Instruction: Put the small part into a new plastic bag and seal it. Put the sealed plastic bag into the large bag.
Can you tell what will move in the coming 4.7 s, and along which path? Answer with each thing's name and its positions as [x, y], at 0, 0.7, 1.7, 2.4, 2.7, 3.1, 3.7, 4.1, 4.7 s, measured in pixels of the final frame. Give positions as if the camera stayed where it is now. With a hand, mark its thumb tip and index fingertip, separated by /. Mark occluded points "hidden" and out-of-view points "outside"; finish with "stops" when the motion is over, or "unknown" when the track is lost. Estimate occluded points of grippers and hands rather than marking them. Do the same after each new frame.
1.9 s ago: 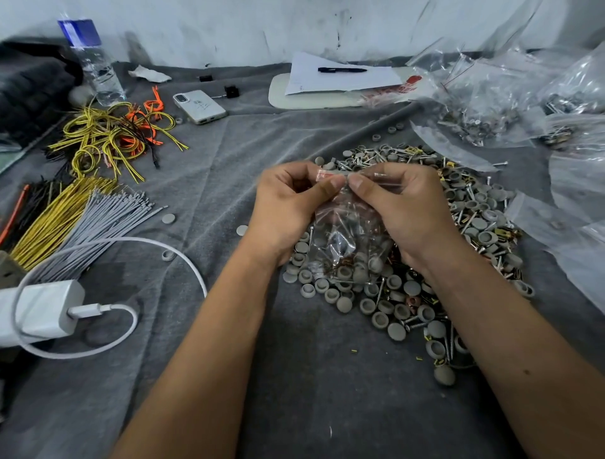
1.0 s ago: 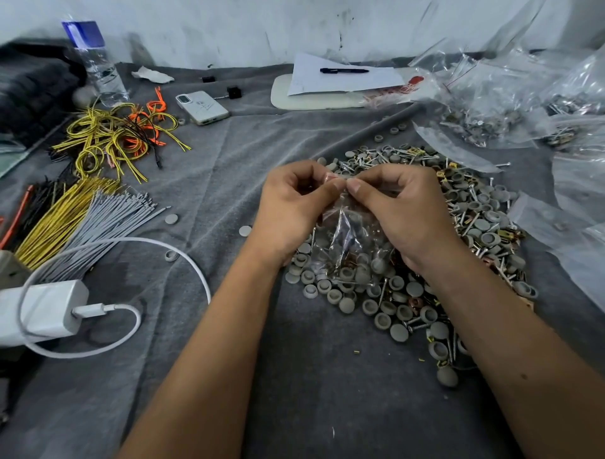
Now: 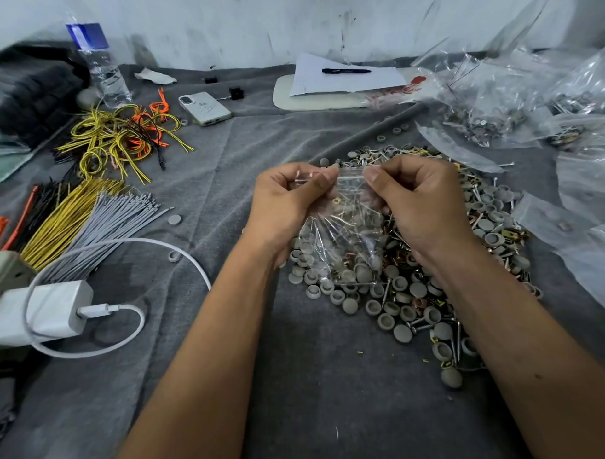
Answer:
clear zip bag filled with screws: [344, 227] [347, 231] [347, 225] [344, 217] [368, 200] [363, 175] [424, 117] [498, 104] [490, 105]
left hand: [334, 176]/[331, 181] [344, 186]/[343, 189] [333, 181]/[334, 181] [315, 166]/[325, 176] [362, 185]/[361, 194] [358, 209]/[360, 206] [426, 135]/[408, 136] [509, 157]/[510, 138] [517, 201]/[513, 200]
right hand: [367, 170]/[365, 180] [357, 174]/[353, 181] [373, 165]/[371, 177] [379, 160]/[374, 170] [412, 144]/[403, 154] [419, 135]/[400, 154] [468, 131]/[465, 138] [546, 114]/[546, 114] [548, 212]/[537, 205]

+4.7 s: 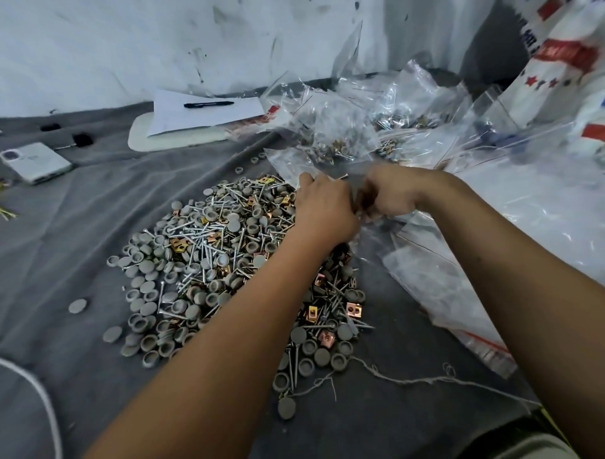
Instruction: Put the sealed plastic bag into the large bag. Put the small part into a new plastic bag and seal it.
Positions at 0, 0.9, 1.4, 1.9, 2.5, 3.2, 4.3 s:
small clear zip bag: [371, 227] [263, 207] [176, 245] [83, 286] [120, 281] [150, 262] [126, 250]
left hand: [349, 213]/[349, 212] [226, 185]/[227, 182] outside/[9, 205] [177, 270]/[181, 259] [167, 258]/[177, 260] [161, 240]/[162, 242] [124, 255]/[116, 252]
right hand: [374, 217]/[367, 213] [269, 158]/[263, 148] [146, 266]/[149, 261] [171, 246]/[176, 257] [180, 249]/[174, 255] [174, 234]/[177, 249] [186, 246]/[180, 226]

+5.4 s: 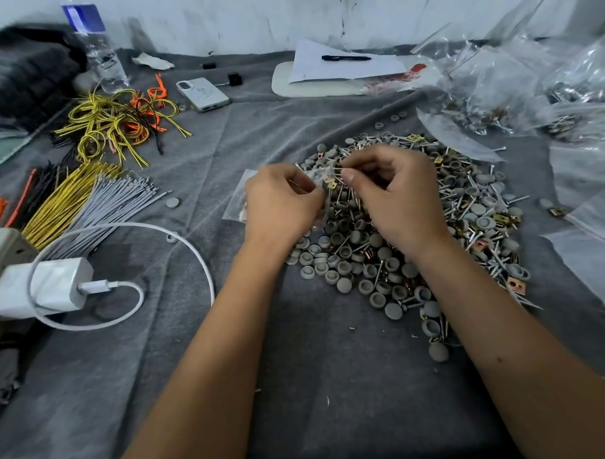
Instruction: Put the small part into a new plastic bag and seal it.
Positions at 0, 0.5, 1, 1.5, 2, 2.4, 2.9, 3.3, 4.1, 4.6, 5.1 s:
small clear zip bag: [279, 194] [317, 194] [313, 191] [305, 195] [281, 167] [286, 187] [291, 207] [304, 202] [289, 181] [291, 174] [293, 174]
left hand: [317, 189]/[315, 195] [323, 183]/[324, 182] [308, 168]/[308, 165] [299, 165]/[302, 162] [258, 146]/[260, 137] [295, 152]/[300, 156] [319, 184]/[324, 178] [320, 176]/[327, 168] [270, 158]/[274, 148] [272, 157]/[278, 148] [277, 158]/[283, 151]
right hand: [348, 172]/[345, 161] [336, 178]/[348, 170] [326, 195]/[320, 182] [334, 195]/[334, 185] [354, 185]/[364, 176] [343, 202]/[354, 190] [355, 165]/[358, 162] [339, 183]/[347, 174] [309, 216]/[310, 199] [312, 230]/[314, 220] [324, 228]/[322, 214]

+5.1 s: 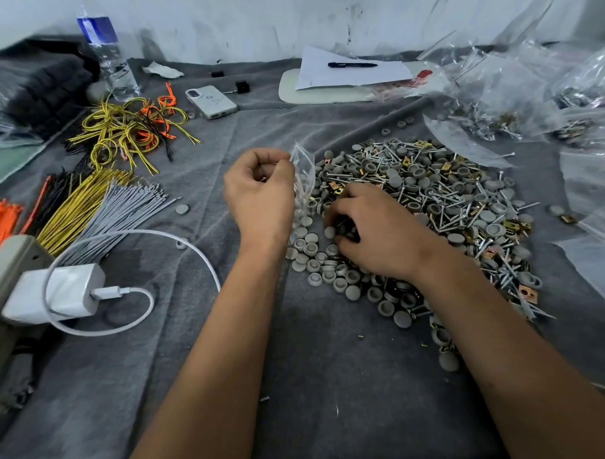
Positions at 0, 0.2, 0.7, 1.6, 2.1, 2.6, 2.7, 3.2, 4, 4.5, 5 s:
small clear zip bag: [302, 182] [303, 181] [306, 184] [327, 202] [323, 186] [300, 183] [302, 180] [322, 196] [320, 204] [320, 189] [312, 188]
left hand: [286, 166]/[291, 159] [287, 167]/[293, 159] [291, 171]/[297, 160] [330, 182]/[334, 173] [310, 173]/[315, 159] [280, 168]/[284, 154] [282, 169]/[287, 154] [309, 183]/[315, 171] [329, 181]/[333, 169] [304, 172]/[307, 157] [294, 168]/[296, 155]
right hand: [332, 235]/[329, 221] [328, 231]/[336, 216] [362, 205]/[355, 192] [345, 192]/[346, 174] [347, 181]/[346, 164] [326, 234]/[324, 210] [324, 236]/[328, 215] [360, 172]/[363, 166] [348, 193]/[342, 179] [347, 207]/[319, 192] [339, 209]/[347, 200]

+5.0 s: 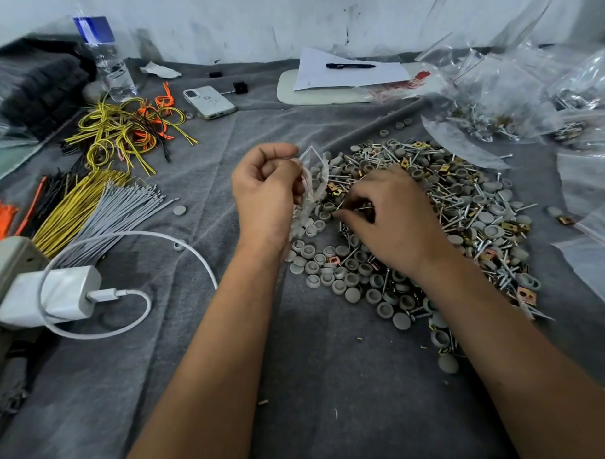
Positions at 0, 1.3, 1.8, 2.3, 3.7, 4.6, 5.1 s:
small clear zip bag: [310, 189] [313, 189] [314, 189] [264, 170] [341, 202] [282, 188] [218, 166]
left hand: [292, 169]/[295, 156] [297, 172]/[301, 159] [299, 173]/[302, 159] [253, 156]/[252, 138] [333, 182]/[331, 173] [264, 155]/[265, 145] [205, 137]/[198, 130]
right hand: [337, 211]/[346, 201] [350, 204]/[354, 206] [347, 208]/[348, 201] [346, 202]/[347, 198] [350, 178]/[356, 174] [316, 226]/[315, 214] [311, 245]/[314, 238]

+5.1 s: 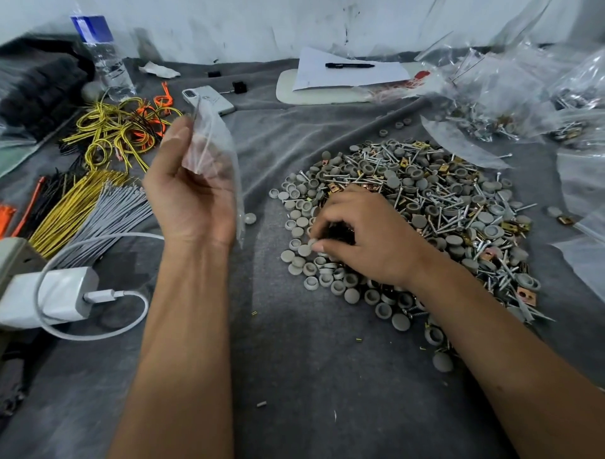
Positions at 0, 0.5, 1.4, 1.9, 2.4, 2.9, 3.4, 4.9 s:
small clear zip bag: [216, 166] [309, 206] [331, 202] [305, 188] [231, 173] [307, 195] [325, 200] [309, 192]
gray plastic cap: [313, 244] [346, 182] hidden hidden hidden hidden hidden hidden
left hand: [203, 136]/[196, 129] [327, 188]/[326, 183] [327, 188]/[331, 176] [290, 171]/[293, 158] [211, 141]/[204, 133] [296, 175]/[299, 165] [320, 182]/[319, 175] [297, 168]/[299, 155]
right hand: [310, 245]/[313, 238] [350, 183]/[351, 176] [340, 198]/[336, 187] [343, 185]/[347, 168] [312, 247]/[309, 232] [307, 253]/[299, 236] [344, 187]/[349, 180] [329, 211]/[314, 165]

